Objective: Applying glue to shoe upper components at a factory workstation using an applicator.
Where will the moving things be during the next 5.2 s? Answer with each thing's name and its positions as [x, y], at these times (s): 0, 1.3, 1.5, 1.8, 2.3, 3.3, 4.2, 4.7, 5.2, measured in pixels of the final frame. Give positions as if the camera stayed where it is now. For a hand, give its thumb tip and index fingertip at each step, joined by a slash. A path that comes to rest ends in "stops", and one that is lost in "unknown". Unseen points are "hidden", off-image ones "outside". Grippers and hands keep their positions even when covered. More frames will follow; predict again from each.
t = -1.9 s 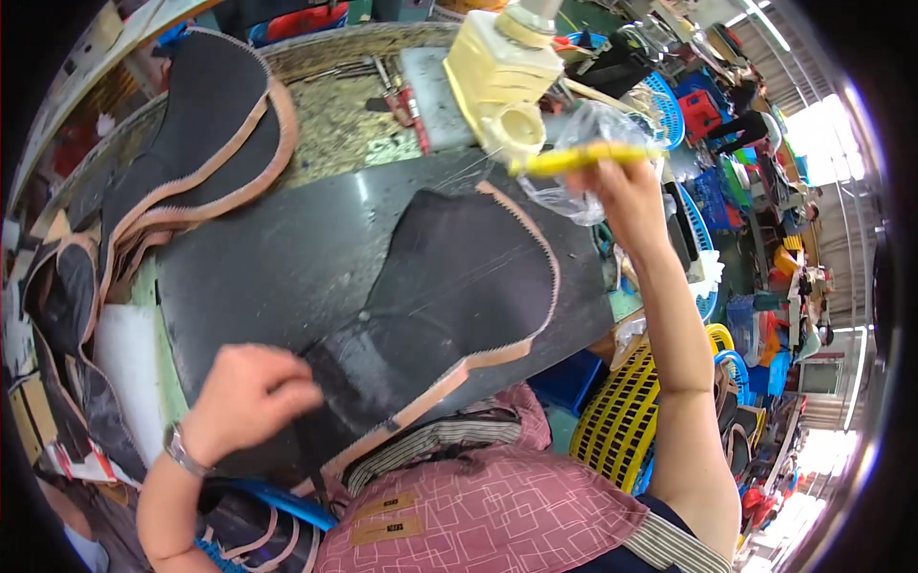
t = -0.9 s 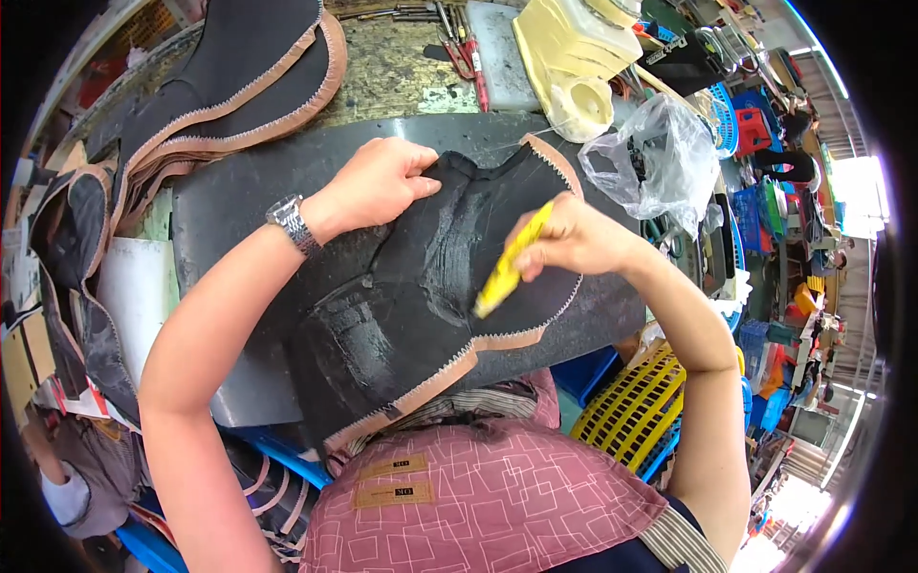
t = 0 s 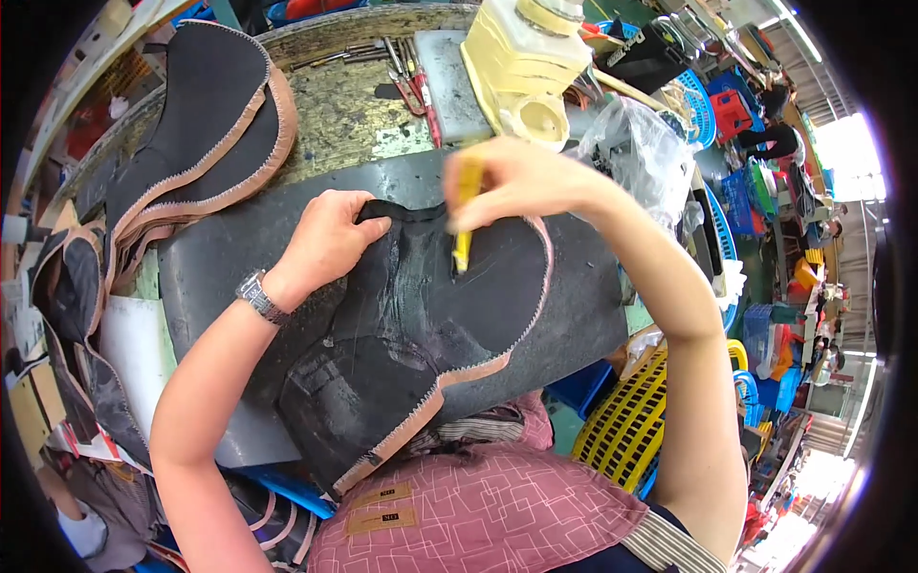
yellow glue brush: [465, 212] [520, 295] [525, 236] [564, 272] [605, 156] [568, 93] stops
black shoe upper with tan trim: [409, 332] [410, 325] [402, 321] [414, 316] [142, 314] [86, 342] stops
left hand: [390, 225]/[382, 220] [389, 220]/[385, 205] [386, 217]/[386, 203] [383, 213]/[382, 200] [48, 326]/[48, 308] [472, 347]/[480, 301] [146, 203]/[150, 162] [152, 196]/[122, 151] [339, 392]/[356, 367]
right hand: [466, 203]/[468, 184] [511, 295]/[524, 285] [517, 235]/[528, 233] [551, 268]/[555, 261] [622, 155]/[613, 155] [527, 419]/[497, 402] [232, 93]/[251, 70] [110, 109]/[118, 96] [547, 315]/[569, 246]

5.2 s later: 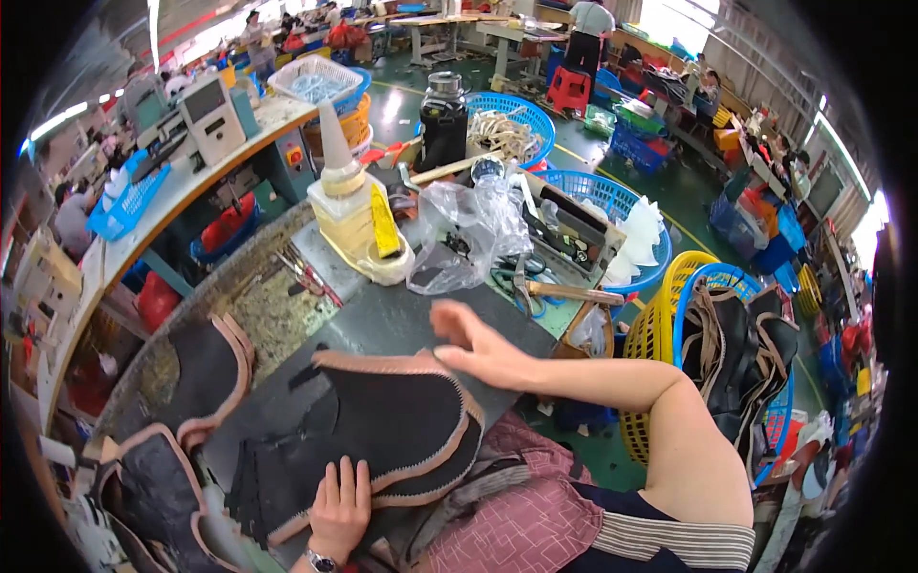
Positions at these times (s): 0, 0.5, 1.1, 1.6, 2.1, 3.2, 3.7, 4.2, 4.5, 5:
yellow glue brush: [383, 222] [383, 222] [383, 222] [383, 222] [413, 196] [418, 199] [400, 225] [360, 395] [362, 396] [423, 411]
black shoe upper with tan trim: hidden hidden [388, 442] [403, 440] [410, 415] [418, 402] [418, 402] [416, 404] [417, 408] [400, 417]
black shoe upper with tan trim: [366, 430] [324, 347] [179, 356] [189, 349] stops
left hand: [361, 489]/[362, 465] [219, 389]/[231, 368] [200, 415]/[190, 379] [405, 510]/[388, 459] [405, 469]/[402, 440] [446, 532]/[419, 532] [327, 506]/[319, 492] [355, 486]/[338, 455] [355, 486]/[335, 459] [353, 509]/[328, 479]
right hand: [436, 359]/[432, 311] [444, 482]/[428, 473] [444, 403]/[421, 358] [412, 219]/[418, 192] [411, 183]/[413, 186] [431, 181]/[428, 189] [403, 214]/[406, 216] [357, 380]/[356, 380] [364, 405]/[355, 399] [418, 396]/[413, 394]

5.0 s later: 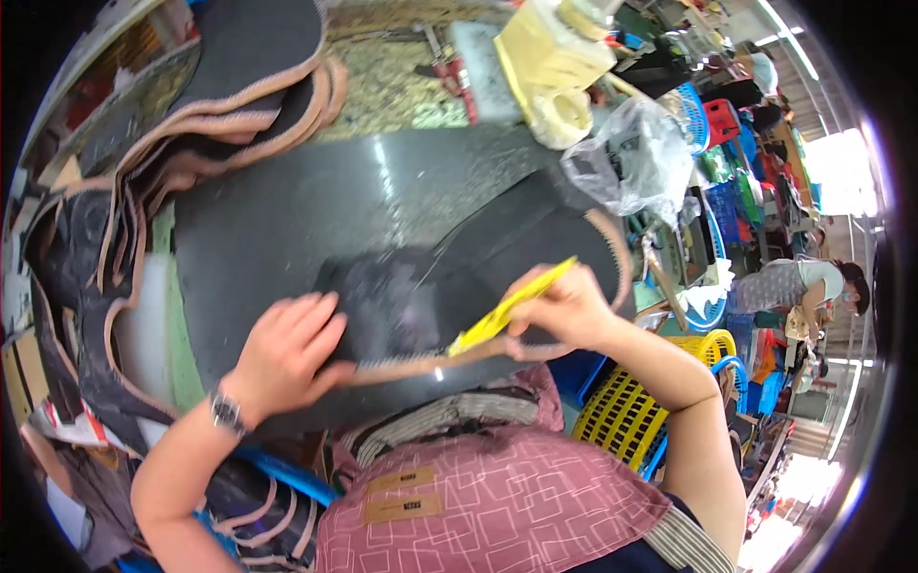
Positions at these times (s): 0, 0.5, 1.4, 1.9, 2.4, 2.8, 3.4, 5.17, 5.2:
yellow glue brush: [511, 307] [594, 105] [487, 296] [456, 222] [505, 158] [500, 185] [538, 285] [601, 105] [598, 109]
black shoe upper with tan trim: [452, 286] [421, 325] [404, 313] [412, 317] [412, 309] [413, 311] [413, 302] [36, 322] [36, 322]
black shoe upper with tan trim: [237, 64] [237, 64] [237, 64] [237, 64] [237, 64] [237, 64] [237, 64] [433, 296] [438, 291]
left hand: [342, 374]/[334, 325] [442, 231]/[425, 197] [406, 200]/[389, 206] [403, 200]/[395, 200] [384, 205]/[359, 212] [390, 201]/[370, 208] [391, 198]/[371, 196] [467, 359]/[476, 341] [479, 362]/[491, 341]
right hand: [520, 288]/[515, 282] [599, 98]/[593, 101] [486, 293]/[479, 295] [463, 263]/[456, 233] [496, 180]/[502, 166] [490, 194]/[509, 187] [529, 290]/[538, 283] [598, 94]/[593, 101] [602, 98]/[595, 105]

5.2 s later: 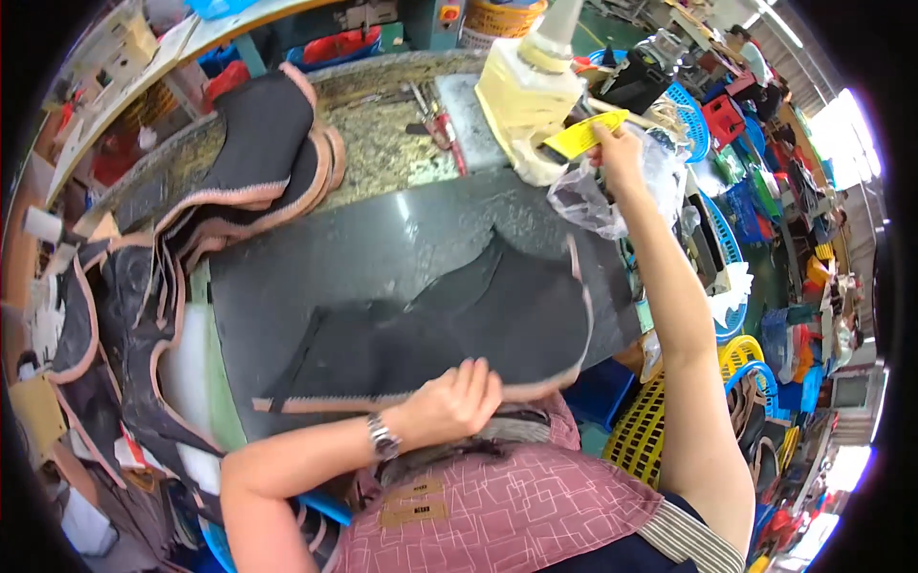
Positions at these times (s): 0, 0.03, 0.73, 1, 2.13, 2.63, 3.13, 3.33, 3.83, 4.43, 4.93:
yellow glue brush: [584, 135] [583, 139] [412, 327] [448, 308] [455, 273] [483, 280] [572, 136] [563, 142] [516, 247] [461, 245] [507, 296]
black shoe upper with tan trim: [438, 332] [443, 328] [456, 346] [456, 340] [420, 354] stops
left hand: [470, 387]/[476, 371] [482, 390]/[491, 371] [343, 368]/[349, 350] [343, 367]/[347, 345] [391, 250]/[403, 243] [393, 247]/[403, 238] [410, 253]/[404, 258] [394, 243]/[404, 247] [392, 251]/[405, 253] [403, 241]/[415, 239] [405, 241]/[417, 242]
right hand: [583, 124]/[580, 132] [587, 127]/[583, 135] [422, 349]/[412, 339] [455, 335]/[445, 326] [471, 254]/[461, 248] [492, 298]/[485, 298] [582, 125]/[580, 129] [574, 126]/[559, 130] [486, 256]/[509, 244] [454, 258]/[462, 253] [486, 289]/[500, 283]

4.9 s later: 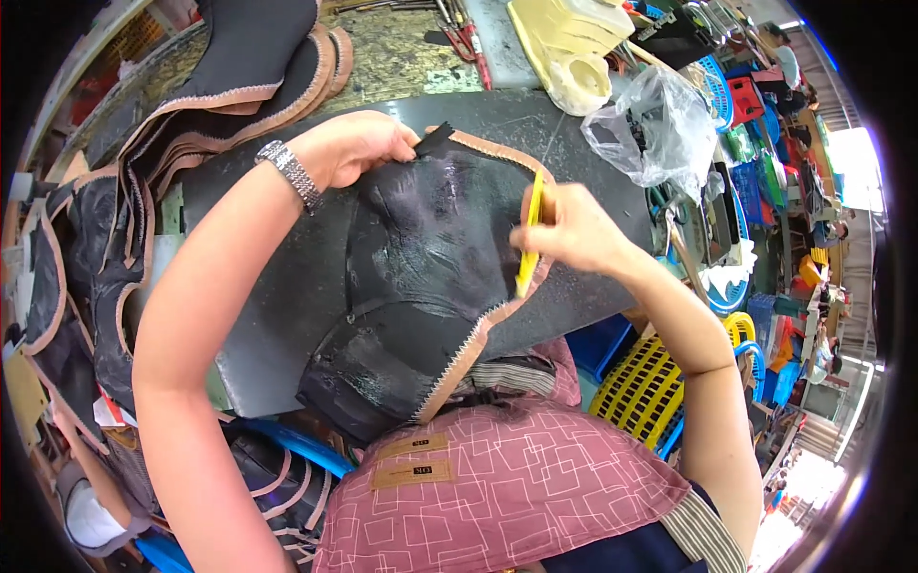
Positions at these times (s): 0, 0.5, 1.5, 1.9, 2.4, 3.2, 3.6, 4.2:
yellow glue brush: [532, 232] [647, 195] [652, 84] [622, 84] [429, 185] [443, 277] [421, 196] [620, 68]
black shoe upper with tan trim: [423, 286] [267, 238] [93, 251] stops
black shoe upper with tan trim: [237, 60] [237, 60] [448, 112] [490, 245] [441, 265] [448, 263] [463, 271] [425, 273]
left hand: [411, 157]/[425, 160] [117, 212]/[125, 174] [411, 222]/[423, 171] [472, 297]/[489, 255] [336, 234]/[346, 195] [336, 238]/[338, 204] [336, 238]/[339, 204] [355, 243]/[355, 139]
right hand: [510, 221]/[524, 216] [661, 187]/[655, 182] [662, 82]/[650, 80] [632, 71]/[627, 78] [431, 185]/[426, 181] [445, 267]/[442, 265] [425, 204]/[422, 202] [629, 62]/[624, 67]

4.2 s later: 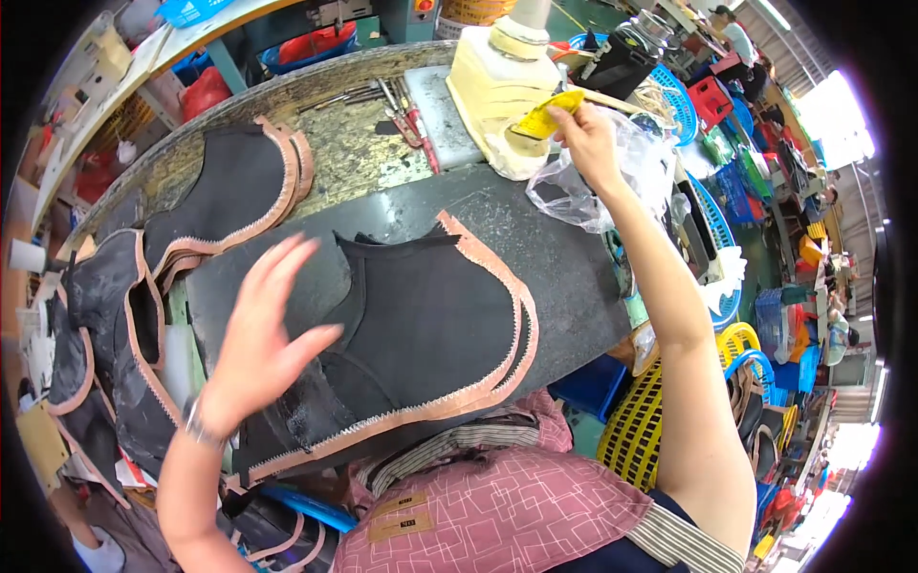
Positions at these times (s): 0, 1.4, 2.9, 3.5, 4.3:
yellow glue brush: [546, 116] [564, 131] [447, 277] [617, 209] [512, 170]
black shoe upper with tan trim: [380, 351] [411, 355] [420, 379] [360, 346] [154, 360]
black shoe upper with tan trim: [525, 344] [525, 344] [525, 344] [525, 344] [421, 329]
left hand: [322, 331]/[307, 248] [389, 258]/[379, 259] [383, 263]/[379, 265] [238, 328]/[241, 313] [368, 354]/[347, 319]
right hand: [552, 109]/[551, 114] [568, 128]/[561, 131] [447, 301]/[462, 289] [619, 182]/[603, 188] [540, 152]/[516, 166]

